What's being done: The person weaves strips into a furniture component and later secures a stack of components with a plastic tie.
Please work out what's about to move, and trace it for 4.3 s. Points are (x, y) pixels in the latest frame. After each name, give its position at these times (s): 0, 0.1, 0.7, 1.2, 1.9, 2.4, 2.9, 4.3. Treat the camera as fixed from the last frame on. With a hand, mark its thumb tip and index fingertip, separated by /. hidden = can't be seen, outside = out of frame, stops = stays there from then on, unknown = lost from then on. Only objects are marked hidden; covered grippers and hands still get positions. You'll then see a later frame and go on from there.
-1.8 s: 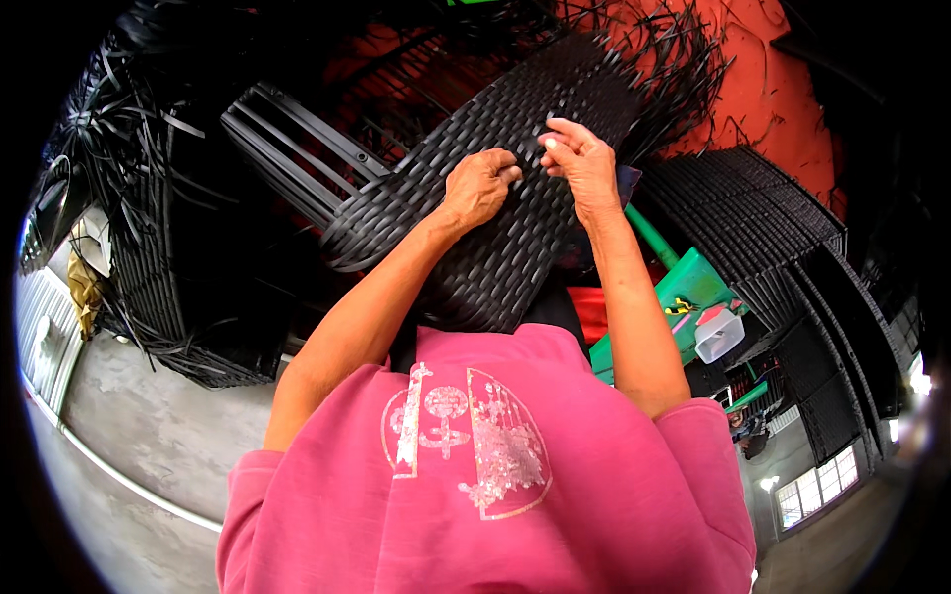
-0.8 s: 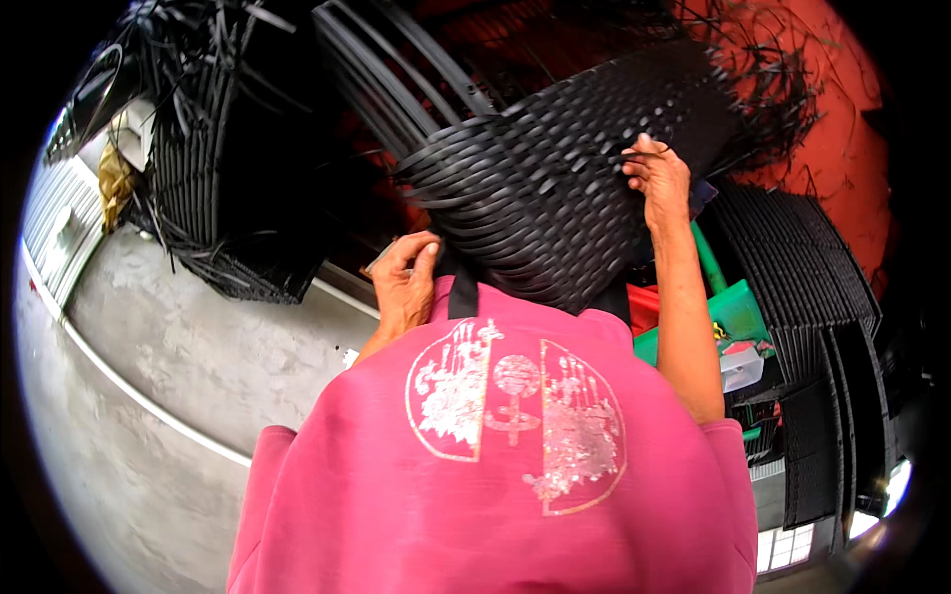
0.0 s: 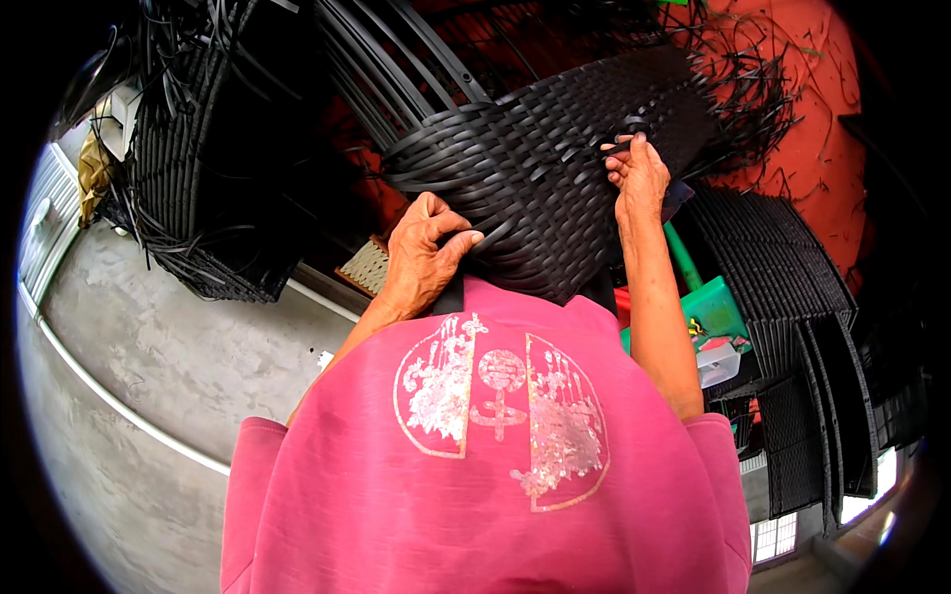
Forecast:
black plastic rattan strip: (542, 193) (544, 195) (538, 189) (536, 183) (529, 184) (531, 189) (534, 184) (492, 218)
left hand: (476, 236)/(466, 225) (476, 234)/(464, 225) (465, 226)/(458, 222) (457, 242)/(443, 248) (440, 200)/(432, 201) (462, 225)/(456, 217) (460, 245)/(451, 243) (422, 273)/(407, 273)
right hand: (639, 134)/(621, 140) (642, 134)/(620, 142) (643, 132)/(617, 146) (629, 133)/(621, 137) (629, 133)/(620, 136) (625, 132)/(614, 135) (616, 135)/(616, 132) (629, 153)/(618, 158)

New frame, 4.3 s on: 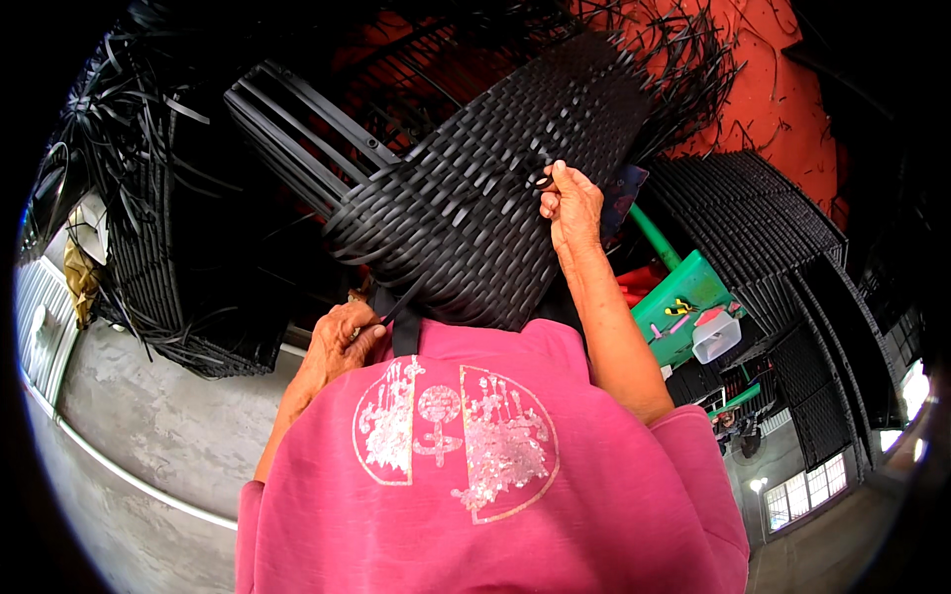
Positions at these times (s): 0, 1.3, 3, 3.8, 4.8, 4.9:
black woven wicker furniture frame: (493, 181) (493, 181) (490, 179) (509, 165) (532, 146) (532, 146)
black plastic rattan strip: (434, 264) (417, 278) (364, 298) hidden hidden hidden
left hand: (381, 331)/(369, 333) (389, 299)/(386, 296) (351, 303)/(349, 309) (507, 219)/(516, 176) (474, 209)/(480, 189) (481, 201)/(482, 185)
right hand: (558, 161)/(549, 168) (534, 169)/(537, 170) (517, 176)/(517, 171) (534, 182)/(545, 156) (511, 183)/(506, 171) (505, 181)/(500, 174)

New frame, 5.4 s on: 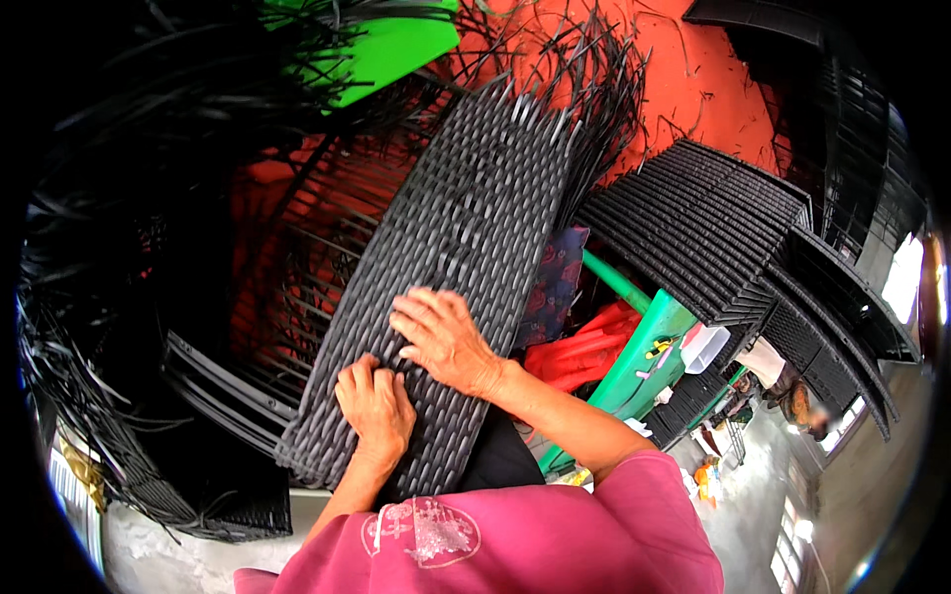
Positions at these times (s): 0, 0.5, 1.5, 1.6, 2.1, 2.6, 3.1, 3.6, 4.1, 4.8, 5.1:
left hand: (399, 377)/(392, 367) (432, 386)/(387, 340) (426, 390)/(378, 346) (423, 390)/(375, 347) (419, 392)/(376, 349) (418, 390)/(376, 346) (418, 391)/(376, 347) (421, 389)/(378, 345) (396, 416)/(363, 363) (375, 414)/(324, 359) (378, 415)/(326, 363)
right hand: (407, 350)/(403, 315) (433, 181)/(468, 150) (519, 122)/(541, 99) (515, 87)/(543, 59) (466, 174)/(498, 135) (452, 241)/(470, 206) (469, 208)/(467, 193) (462, 210)/(465, 194) (460, 199)/(476, 195) (457, 203)/(466, 195) (474, 212)/(470, 201)

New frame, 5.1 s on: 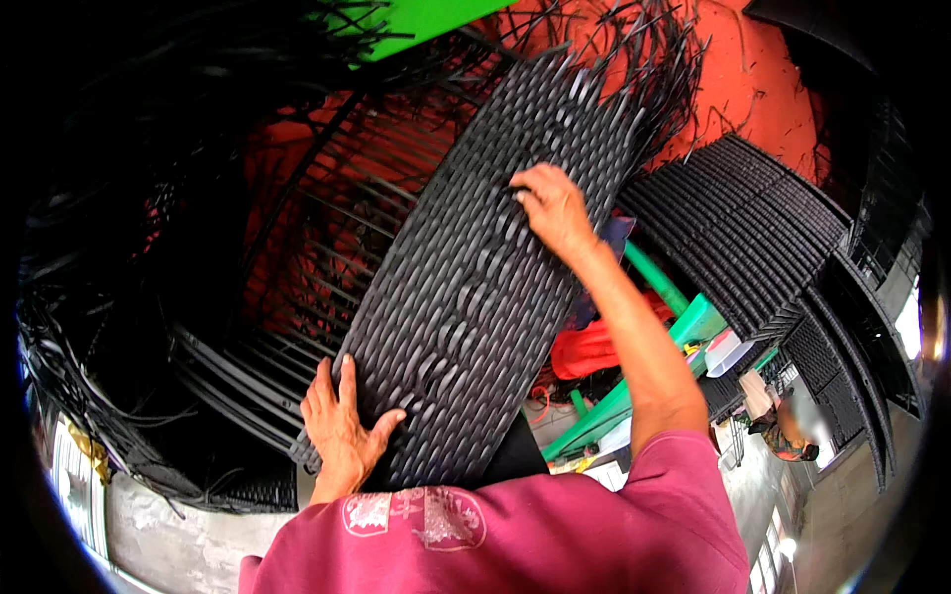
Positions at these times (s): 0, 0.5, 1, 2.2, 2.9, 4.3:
black plastic rattan strip: hidden hidden (533, 167) (515, 232) (503, 259) (411, 154)
left hand: (401, 414)/(345, 358) (398, 418)/(343, 358) (400, 418)/(344, 360) (502, 286)/(507, 278) (488, 273)/(487, 265) (329, 88)/(341, 88)
right hand: (522, 194)/(518, 181) (523, 197)/(512, 180) (544, 154)/(564, 133) (588, 197)/(537, 193) (547, 262)/(535, 251) (510, 203)/(507, 179)

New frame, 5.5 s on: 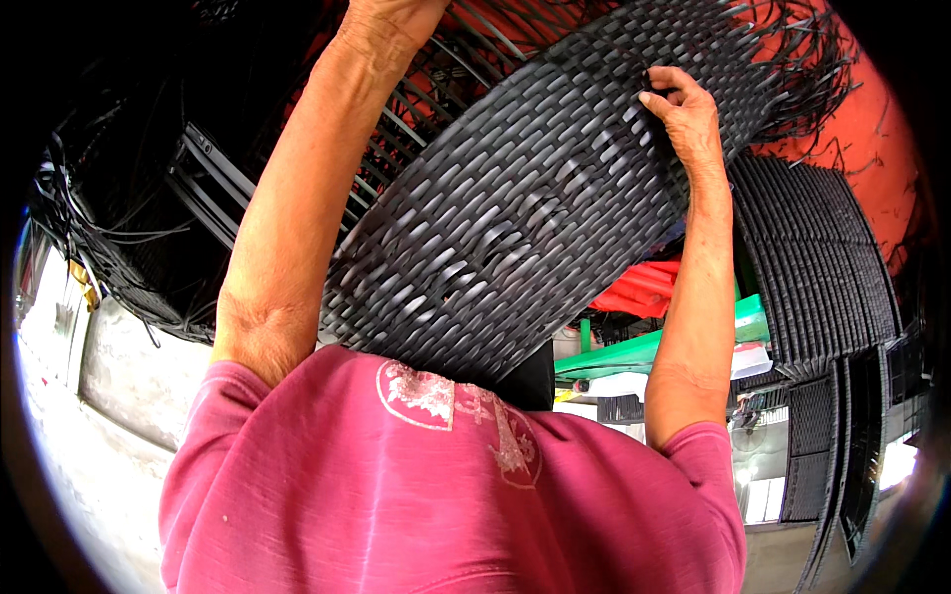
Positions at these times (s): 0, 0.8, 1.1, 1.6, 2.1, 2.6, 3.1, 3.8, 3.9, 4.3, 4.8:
black plastic rattan strip: (550, 59) (552, 60) (571, 50) (640, 62) (634, 67) (636, 75) (650, 79) (646, 75) (641, 79) (644, 78) (654, 84)
left hand: outside outside outside (658, 29)/(657, 31) (620, 48)/(620, 43) (632, 70)/(630, 74) (640, 74)/(637, 83) (638, 70)/(631, 77) (640, 69)/(632, 76) (637, 71)/(632, 78) (648, 71)/(635, 69)
right hand: (642, 95)/(648, 72) (640, 93)/(647, 72) (652, 95)/(658, 74) (625, 120)/(631, 86) (674, 81)/(662, 71) (668, 85)/(662, 71) (665, 80)/(662, 89) (648, 78)/(654, 84) (640, 80)/(650, 84) (648, 79)/(654, 81) (662, 76)/(649, 78)

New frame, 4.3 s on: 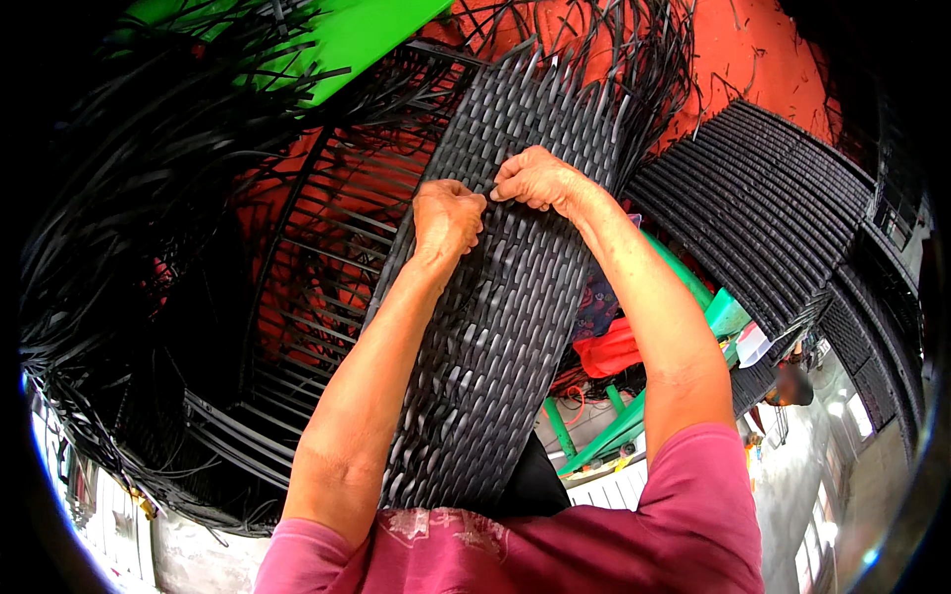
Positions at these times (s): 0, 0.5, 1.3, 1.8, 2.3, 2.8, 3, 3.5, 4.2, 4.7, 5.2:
black plastic rattan strip: (489, 199) (502, 196) (515, 243) (521, 226) (513, 185) (486, 191) (483, 191) (506, 155) (506, 153) (507, 153) (510, 146)
left hand: (478, 198)/(477, 210) (490, 189)/(482, 192) (507, 213)/(505, 191) (512, 212)/(501, 187) (507, 156)/(515, 156) (491, 150)/(495, 154) (484, 146)/(486, 149) (495, 165)/(493, 172) (505, 162)/(502, 161) (503, 160)/(501, 162) (505, 159)/(501, 145)
right hand: (494, 196)/(500, 194) (502, 186)/(494, 195) (508, 180)/(507, 177) (503, 171)/(502, 174) (521, 142)/(516, 149) (512, 148)/(512, 148) (514, 152)/(511, 149) (513, 157)/(518, 152) (512, 153)/(520, 154) (514, 151)/(523, 153) (512, 136)/(525, 130)

